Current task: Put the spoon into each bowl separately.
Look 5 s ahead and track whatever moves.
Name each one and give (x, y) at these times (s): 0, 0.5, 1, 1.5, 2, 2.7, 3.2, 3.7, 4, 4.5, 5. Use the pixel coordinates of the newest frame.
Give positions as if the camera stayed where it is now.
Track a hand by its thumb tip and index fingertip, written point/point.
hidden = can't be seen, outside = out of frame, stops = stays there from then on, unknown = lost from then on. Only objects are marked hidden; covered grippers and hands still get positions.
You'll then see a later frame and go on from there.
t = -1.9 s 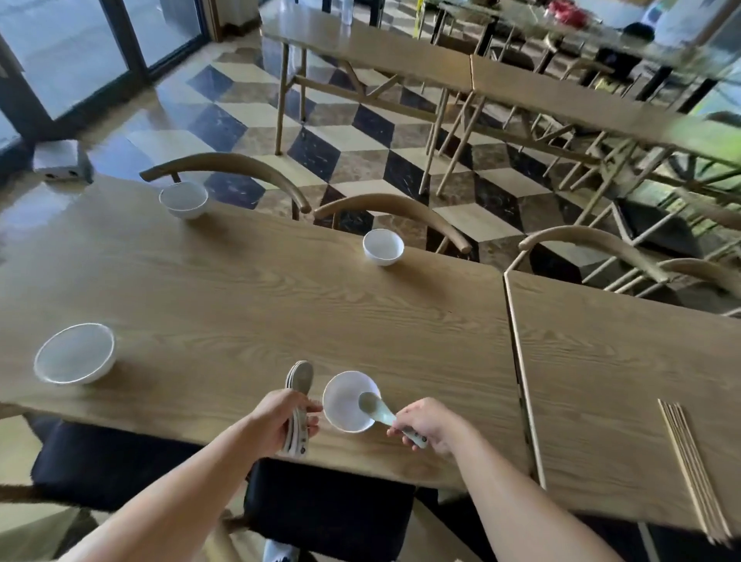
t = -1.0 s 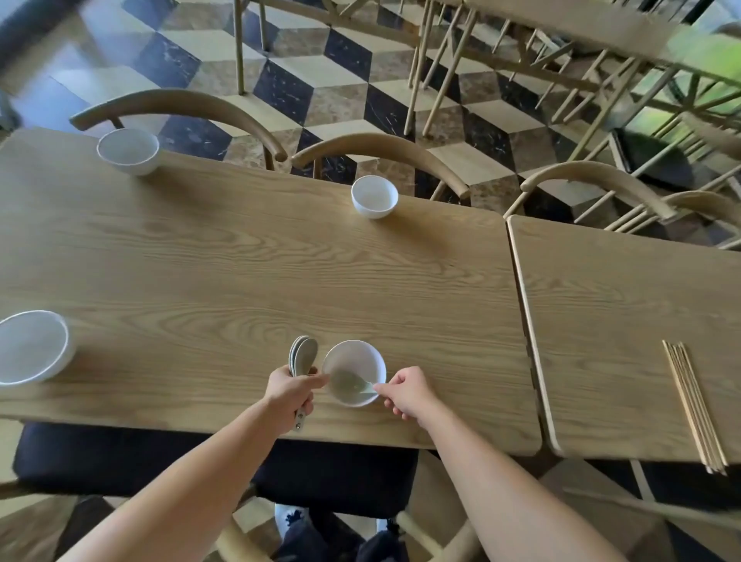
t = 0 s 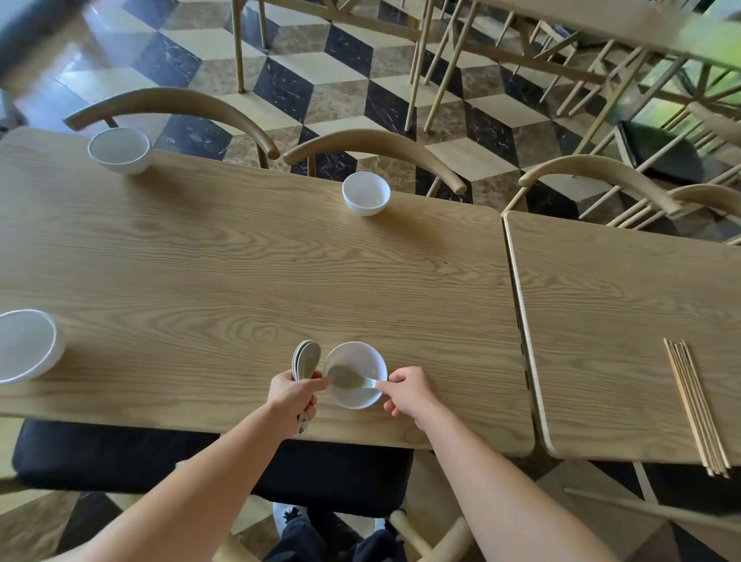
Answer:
pale green soup spoon: hidden hidden hidden hidden hidden (445, 366) (427, 319) (402, 227) (388, 191) (369, 196) (368, 201)
stack of soup spoons: (304, 382) (302, 360) (305, 388) (308, 400) (404, 372) (396, 382) (354, 347) (356, 280) (347, 264) (323, 280) (326, 284)
left hand: (332, 383)/(323, 381) (314, 354)/(316, 355) (318, 384)/(321, 384) (317, 396)/(321, 393) (417, 369)/(421, 370) (413, 366)/(418, 373) (371, 345)/(369, 354) (368, 268)/(371, 269) (354, 251)/(360, 253) (329, 265)/(335, 269) (329, 269)/(337, 273)
right hand: (380, 384)/(386, 387) (432, 357)/(434, 361) (410, 392)/(406, 388) (418, 384)/(412, 382) (409, 375)/(425, 382) (449, 381)/(461, 390) (443, 318)/(450, 327) (420, 221)/(429, 224) (406, 181)/(407, 181) (383, 193)/(387, 190) (379, 194)/(384, 193)

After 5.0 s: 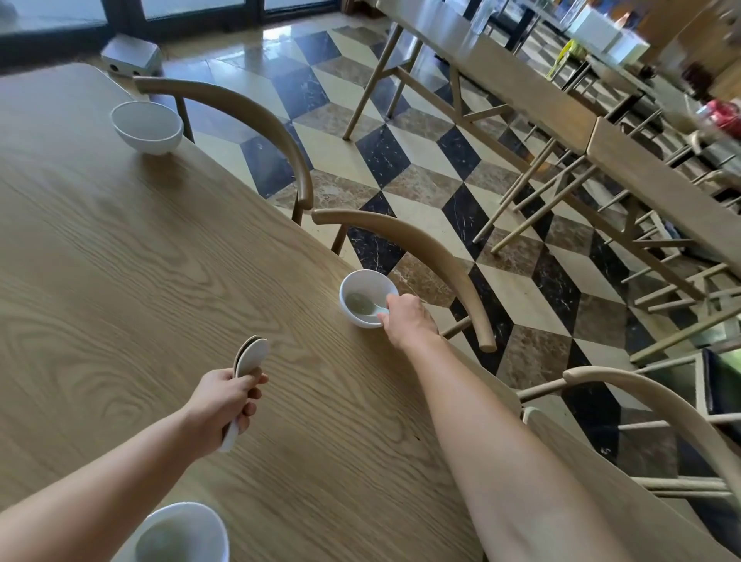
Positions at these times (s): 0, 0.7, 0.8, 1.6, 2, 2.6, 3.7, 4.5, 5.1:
stack of soup spoons: (243, 388) (238, 403) (242, 409) outside hidden hidden hidden hidden hidden
left hand: (260, 370)/(268, 381) (256, 384)/(264, 394) (263, 393)/(268, 400) outside unknown
right hand: (381, 308)/(391, 309) (408, 312)/(409, 305) (419, 313)/(417, 311) outside unknown

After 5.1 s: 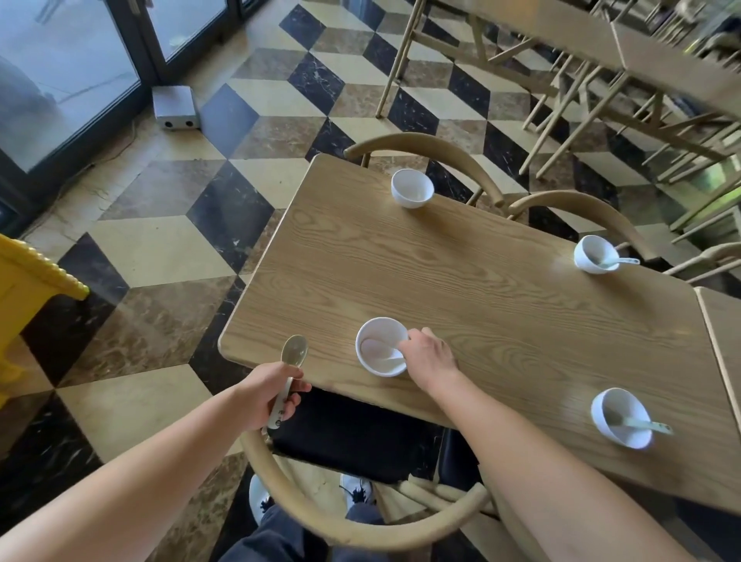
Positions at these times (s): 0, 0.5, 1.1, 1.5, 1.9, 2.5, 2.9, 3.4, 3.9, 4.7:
gray-green soup spoon: (287, 379) (340, 363) (383, 320) (442, 230) (441, 193) (414, 186) (412, 192) (412, 189) (421, 193) (421, 193)
left hand: (300, 378)/(302, 382) (344, 361)/(354, 364) (391, 327)/(399, 338) (375, 258)/(355, 248) (383, 252)/(359, 231) (381, 251)/(358, 231) (381, 251)/(358, 232) (381, 253)/(357, 231) (380, 249)/(360, 230) (455, 408)/(444, 389)
right hand: (415, 352)/(410, 354) (394, 361)/(391, 363) (390, 343)/(387, 347) (453, 247)/(457, 251) (454, 202)/(454, 206) (436, 183)/(434, 188) (432, 185)/(428, 185) (429, 189)/(429, 189) (458, 202)/(458, 202) (536, 443)/(537, 441)

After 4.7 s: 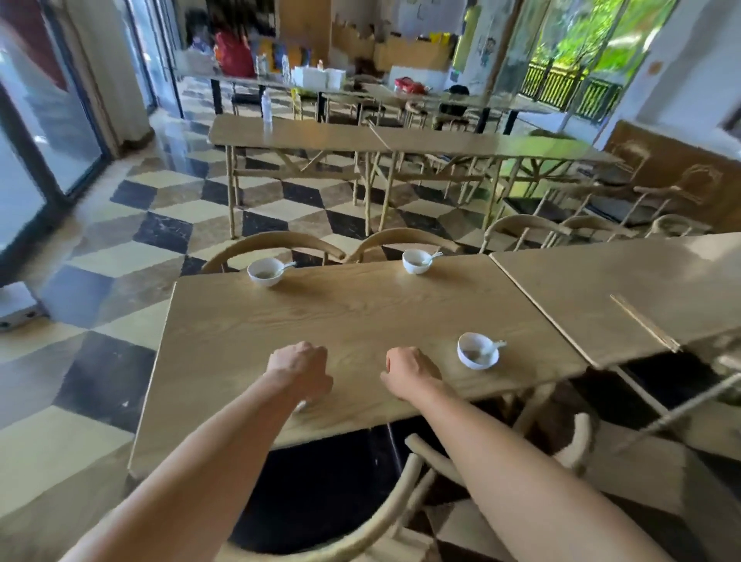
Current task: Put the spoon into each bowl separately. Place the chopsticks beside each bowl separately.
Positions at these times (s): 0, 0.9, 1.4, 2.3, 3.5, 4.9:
bundle of wooden chopsticks: (645, 322) (645, 322) (645, 322) (645, 310) (628, 324) (589, 339)
left hand: (324, 375)/(317, 371) (680, 465)/(668, 461) (705, 390)/(689, 387) (646, 318)/(636, 320) (631, 314)/(620, 319) (612, 330)/(616, 334)
right hand: (387, 371)/(392, 372) outside outside (663, 322)/(666, 317) (639, 320)/(638, 319) (600, 326)/(591, 327)

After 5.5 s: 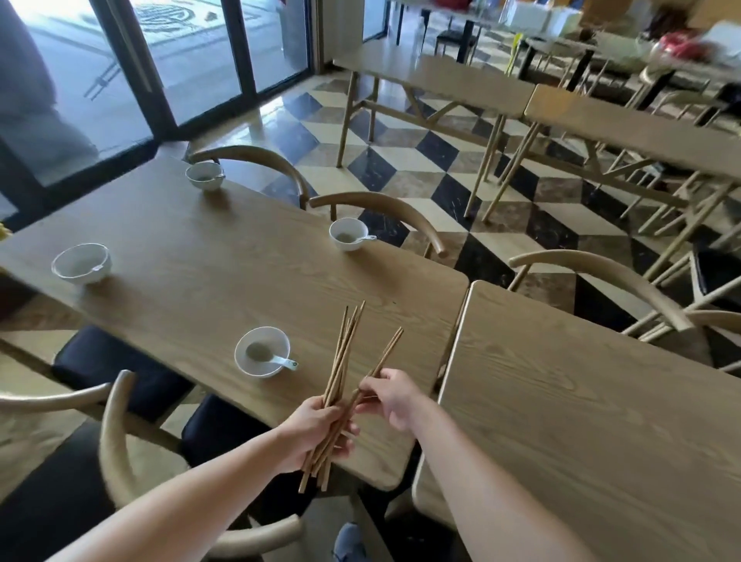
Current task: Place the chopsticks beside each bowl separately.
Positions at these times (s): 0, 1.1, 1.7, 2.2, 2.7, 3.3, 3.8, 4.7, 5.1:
bundle of wooden chopsticks: (331, 397) (308, 390) (234, 398) (236, 390) (254, 400) (201, 380) (200, 375) (206, 376) (209, 380)
pair of wooden chopsticks: (365, 388) (371, 381) (278, 408) (276, 384) (301, 393) stops
left hand: (346, 401)/(354, 413) (317, 385)/(314, 401) (252, 417)/(253, 418) (250, 418)/(250, 424) (275, 423)/(272, 427) (226, 391)/(227, 396) (223, 387)/(224, 393) (229, 389)/(230, 394) (230, 386)/(232, 396)
right hand: (360, 388)/(363, 384) (366, 389)/(364, 393) (272, 417)/(281, 417) (272, 389)/(300, 386) (301, 398)/(312, 394) (300, 398)/(306, 396) (314, 403)/(312, 399) (316, 394)/(316, 397) (317, 395)/(310, 394)

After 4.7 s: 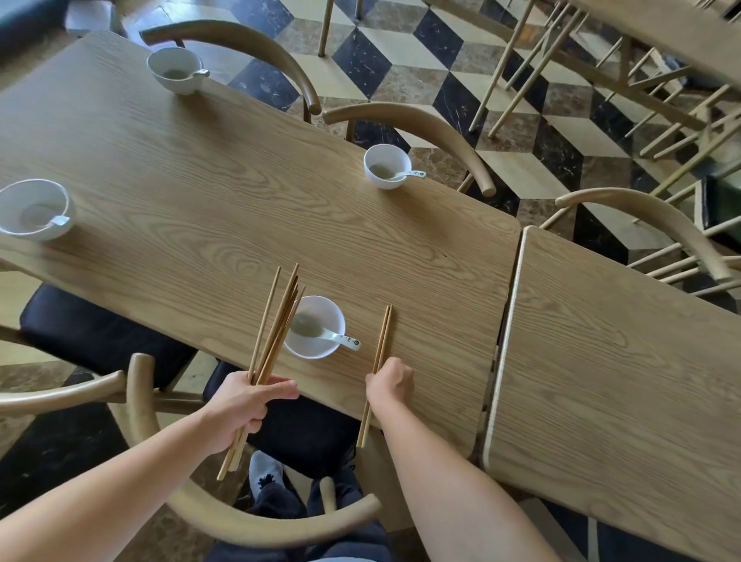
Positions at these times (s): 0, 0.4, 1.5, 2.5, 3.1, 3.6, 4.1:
bundle of wooden chopsticks: (262, 371) (264, 375) (280, 367) (367, 378) (362, 377) (360, 378) (336, 348)
pair of wooden chopsticks: hidden hidden hidden hidden (402, 364) (400, 368) (424, 341)
left hand: (295, 386)/(293, 389) (292, 380)/(293, 389) (301, 353)/(306, 383) (385, 386)/(387, 396) (378, 388)/(380, 396) (379, 391)/(379, 397) (359, 357)/(364, 366)
right hand: (381, 374)/(380, 375) (386, 377)/(377, 377) (390, 361)/(388, 365) (426, 344)/(430, 346) (404, 350)/(406, 354) (401, 358)/(407, 355) (419, 340)/(429, 332)

